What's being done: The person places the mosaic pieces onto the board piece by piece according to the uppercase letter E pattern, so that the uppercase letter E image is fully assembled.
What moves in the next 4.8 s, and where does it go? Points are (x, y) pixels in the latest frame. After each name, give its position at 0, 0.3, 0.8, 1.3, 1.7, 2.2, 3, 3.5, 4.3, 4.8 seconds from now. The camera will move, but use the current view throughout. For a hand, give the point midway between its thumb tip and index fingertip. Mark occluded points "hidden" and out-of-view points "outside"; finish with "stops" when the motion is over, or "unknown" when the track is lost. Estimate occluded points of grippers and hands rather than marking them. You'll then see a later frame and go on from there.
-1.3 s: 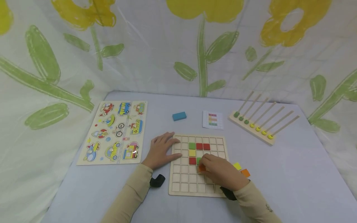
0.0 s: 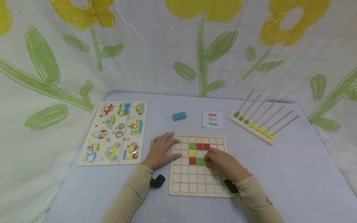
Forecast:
yellow square mosaic tile: (237, 166) (237, 166) (237, 166) (237, 166) (237, 165) (236, 164) (203, 166) (194, 169) stops
right hand: (204, 164) (209, 162) (236, 168) (234, 168) (235, 167) (234, 167) (201, 169) (192, 171) (191, 171) (214, 166)

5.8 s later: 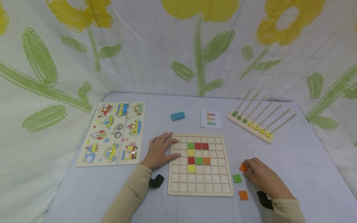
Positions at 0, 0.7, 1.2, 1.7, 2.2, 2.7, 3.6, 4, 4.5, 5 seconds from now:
orange square mosaic tile: (244, 168) (226, 168) (203, 176) (195, 179) (191, 178) stops
green square mosaic tile: (237, 178) (237, 178) (237, 178) (237, 178) (237, 178) (237, 178) (237, 177) (236, 174) (216, 175) (204, 178)
right hand: (241, 171) (225, 171) (202, 180) (192, 181) (189, 180) (197, 180) (234, 179) (233, 177) (214, 178) (201, 181)

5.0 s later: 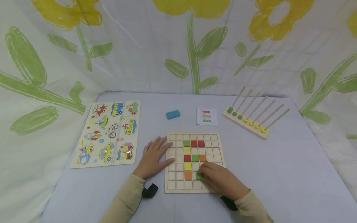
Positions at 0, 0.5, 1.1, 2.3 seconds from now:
right hand: (197, 179) (195, 179) (194, 178) (235, 192)

